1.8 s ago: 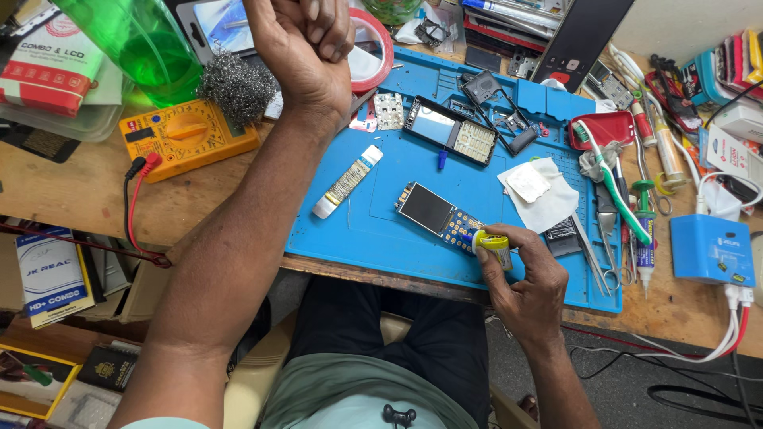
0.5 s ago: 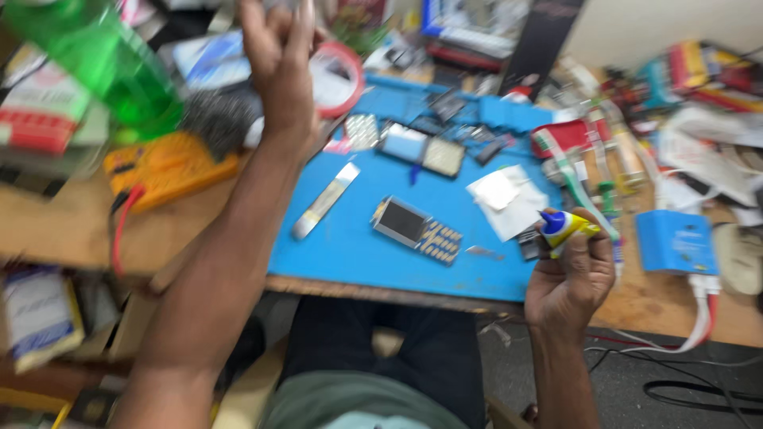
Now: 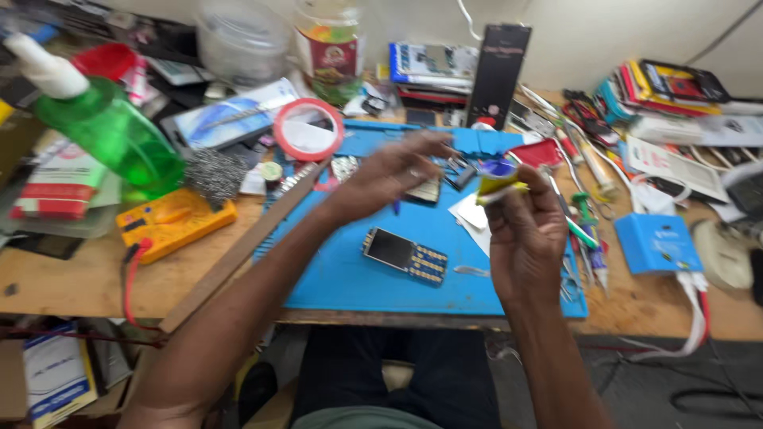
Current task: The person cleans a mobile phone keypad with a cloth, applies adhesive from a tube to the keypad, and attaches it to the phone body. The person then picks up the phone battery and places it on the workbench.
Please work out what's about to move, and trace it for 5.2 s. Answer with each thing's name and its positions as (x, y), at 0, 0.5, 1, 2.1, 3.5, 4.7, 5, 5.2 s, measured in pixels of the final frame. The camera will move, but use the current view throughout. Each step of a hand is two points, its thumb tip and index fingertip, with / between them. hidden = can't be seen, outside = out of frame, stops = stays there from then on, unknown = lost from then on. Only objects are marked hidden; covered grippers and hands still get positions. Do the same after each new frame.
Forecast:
yellow glue tube: (498, 181) (374, 122) (417, 151) (417, 162) hidden (243, 141) stops
small blue glue cap: (397, 207) (426, 175) (459, 139) (445, 146) (355, 108) hidden hidden hidden
left hand: (433, 171)/(444, 137) (386, 110)/(394, 106) (425, 156)/(431, 138) (430, 177)/(431, 165) (350, 142)/(359, 122) (465, 214)/(459, 214) (441, 205)/(438, 205) (397, 222)/(389, 210)
right hand: (507, 193)/(517, 168) (407, 214)/(393, 210) (459, 148)/(464, 127) (452, 155)/(456, 137) (501, 168)/(499, 178) (504, 222)/(497, 213) (497, 222)/(491, 220) (497, 221)/(492, 215)

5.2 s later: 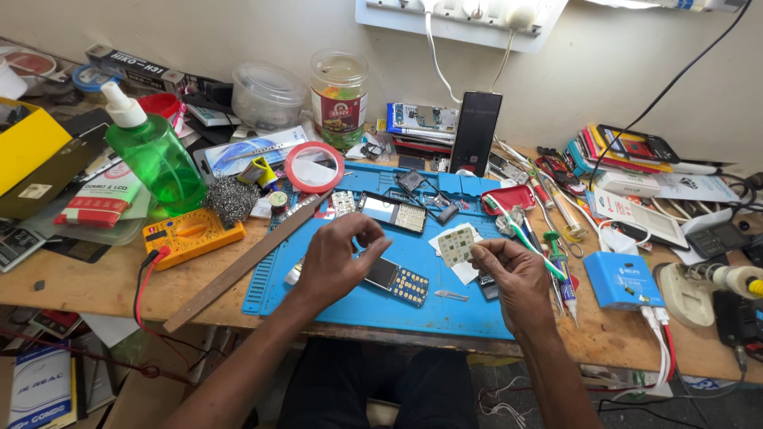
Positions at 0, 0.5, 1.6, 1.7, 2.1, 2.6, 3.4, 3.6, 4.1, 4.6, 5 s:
white keypad membrane: (457, 245) (461, 263) (414, 298) (414, 298) (415, 299) (408, 295) (405, 295) (404, 295) (402, 295) stops
left hand: (386, 248)/(380, 238) (370, 267)/(401, 247) (362, 314)/(374, 295) (362, 315)/(375, 294) (370, 315)/(379, 295) (381, 322)/(390, 291) (381, 324)/(388, 291) (381, 324)/(387, 290) (381, 323)/(388, 289) (374, 312)/(377, 283) (378, 313)/(373, 270)
right hand: (476, 253)/(473, 248) (479, 270)/(476, 260) (431, 299)/(434, 288) (431, 299)/(434, 288) (433, 302)/(435, 292) (431, 300)/(432, 288) (428, 302)/(429, 292) (426, 302)/(428, 291) (426, 301)/(425, 290) (428, 290)/(430, 278) (413, 292)/(414, 272)

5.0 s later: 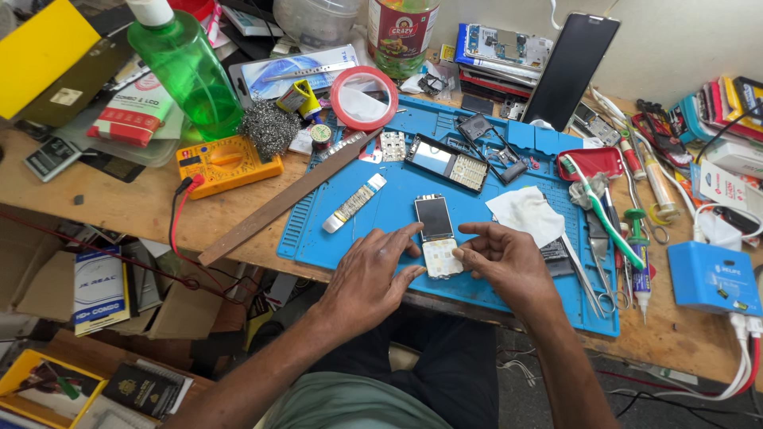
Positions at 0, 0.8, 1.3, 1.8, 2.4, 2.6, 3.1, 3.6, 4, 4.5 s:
white keypad membrane: (441, 257) (482, 179) (511, 108) (501, 120) (503, 118) (503, 115) (500, 116) (502, 123) stops
phone circuit board with screen: (438, 236) (491, 149) (525, 80) (512, 95) (516, 90) (514, 87) (512, 91) (515, 97) (509, 101) (511, 102)
left hand: (418, 271)/(419, 225) (468, 170)/(471, 163) (495, 103)/(499, 98) (487, 116)/(489, 112) (482, 123)/(487, 118) stops
right hand: (458, 252)/(461, 230) (499, 180)/(504, 157) (524, 113)/(519, 102) (512, 129)/(508, 118) (518, 127)/(511, 117) (511, 135)/(511, 116) (505, 140)/(505, 121) (510, 136)/(504, 126) stops

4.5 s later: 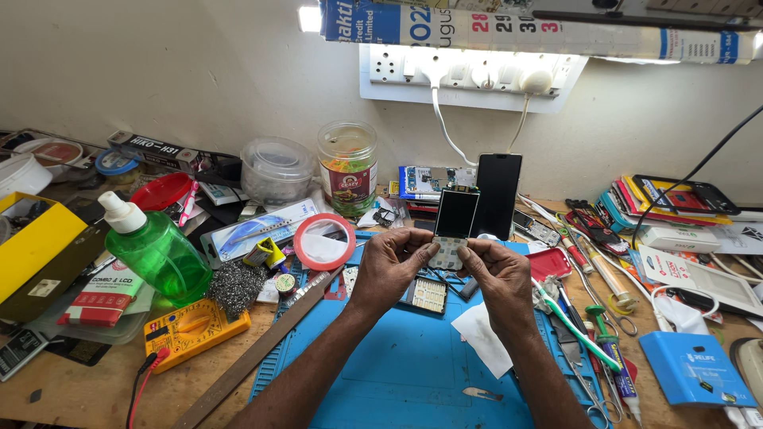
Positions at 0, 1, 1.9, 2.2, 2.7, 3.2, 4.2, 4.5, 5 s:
left hand: (435, 249)/(436, 241) (439, 252)/(441, 252) (440, 260)/(438, 256) (440, 259)/(438, 250) (445, 260)/(443, 259) (437, 253)/(438, 250) (441, 260)/(434, 258) (437, 250)/(434, 245) (441, 256)/(440, 258)

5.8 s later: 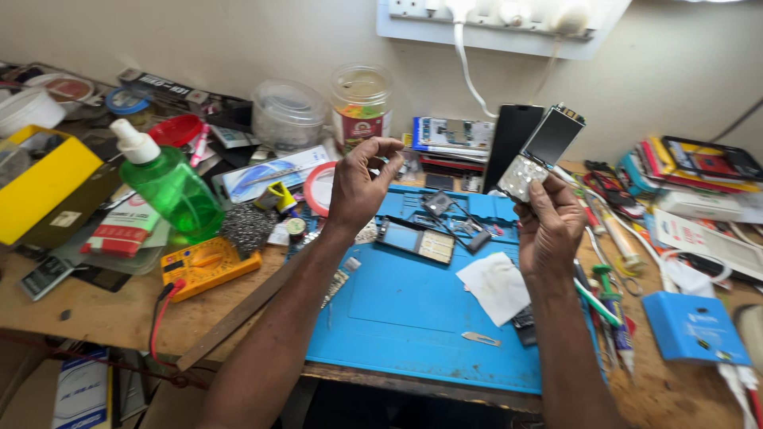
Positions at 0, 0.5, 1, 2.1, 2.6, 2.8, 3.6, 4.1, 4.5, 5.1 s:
white keypad membrane: (522, 180) (540, 172) (522, 179) (500, 205) (465, 233) (465, 232) (462, 219) (450, 221) (422, 234) (397, 311)
phone circuit board with screen: (541, 154) (564, 149) (540, 154) (491, 180) (444, 222) (444, 221) (438, 213) (435, 204) (424, 210) (428, 305)
black phone housing frame: (457, 220) (473, 228) (457, 200) (433, 232) (426, 233) (424, 233) (436, 231) (429, 215) (419, 223) (432, 317)
green and white toothbrush: (595, 303) (595, 303) (595, 303) (595, 303) (595, 303) (595, 303) (595, 303) (595, 303) (595, 303) (560, 267)
left hand: (402, 164)/(405, 151) (428, 210)/(460, 200) (410, 173)/(433, 167) (416, 182)/(436, 204) (413, 178)/(438, 200) (412, 176)/(439, 198) (427, 207)/(427, 192) (422, 197)/(420, 170) (424, 188)/(432, 179) (444, 305)/(454, 287)
right hand: (536, 185)/(537, 174) (553, 181)/(556, 170) (537, 181)/(539, 170) (508, 197)/(497, 188) (470, 224)/(459, 219) (470, 223)/(460, 218) (469, 220)/(469, 203) (457, 225)/(454, 216) (463, 216)/(463, 206) (568, 311)/(568, 294)

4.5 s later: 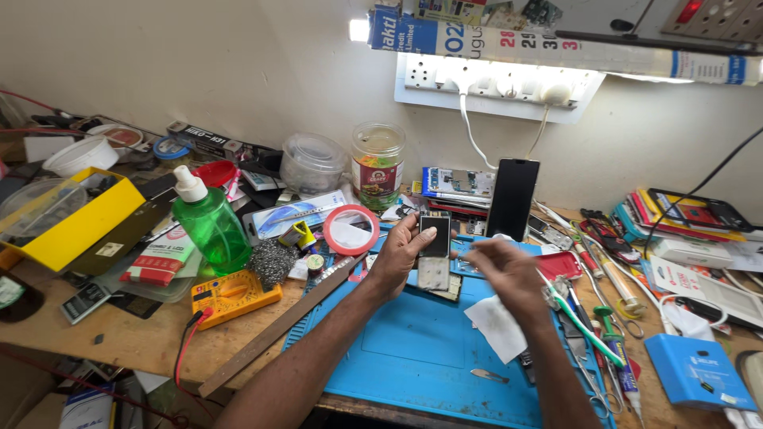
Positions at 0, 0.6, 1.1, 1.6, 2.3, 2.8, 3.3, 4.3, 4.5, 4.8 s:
white keypad membrane: (433, 273) (408, 348) (407, 348) hidden hidden hidden hidden hidden hidden hidden
phone circuit board with screen: (434, 250) (438, 343) (442, 337) (451, 341) (453, 343) (453, 342) (454, 342) (475, 361) (488, 387) (467, 388)
black phone housing frame: (434, 259) (436, 355) (443, 350) (452, 353) (454, 353) (454, 354) (455, 354) (475, 382) (486, 409) (464, 407)
green and white toothbrush: (581, 322) (565, 307) (566, 277) (547, 334) (477, 337) (478, 339) (481, 332) (540, 327) (570, 355) (570, 355)
small dirty crumpled rag: hidden (551, 297) (561, 291) (546, 336) stops
left hand: (435, 230)/(441, 222) (454, 344)/(463, 326) (448, 355)/(453, 319) (449, 361)/(461, 335) (449, 363)/(461, 337) (451, 362)/(462, 336) (453, 361)/(462, 337) (471, 389)/(478, 330) (475, 417)/(487, 358) (460, 408)/(471, 357)
right hand: (470, 257)/(470, 248) (576, 352)/(574, 335) (579, 300)/(579, 282) (570, 389)/(551, 333) (502, 399)/(484, 349) (501, 400)/(487, 352) (506, 377)/(493, 335) (560, 369)/(554, 342) (529, 383)/(519, 363) (509, 382)/(503, 361)

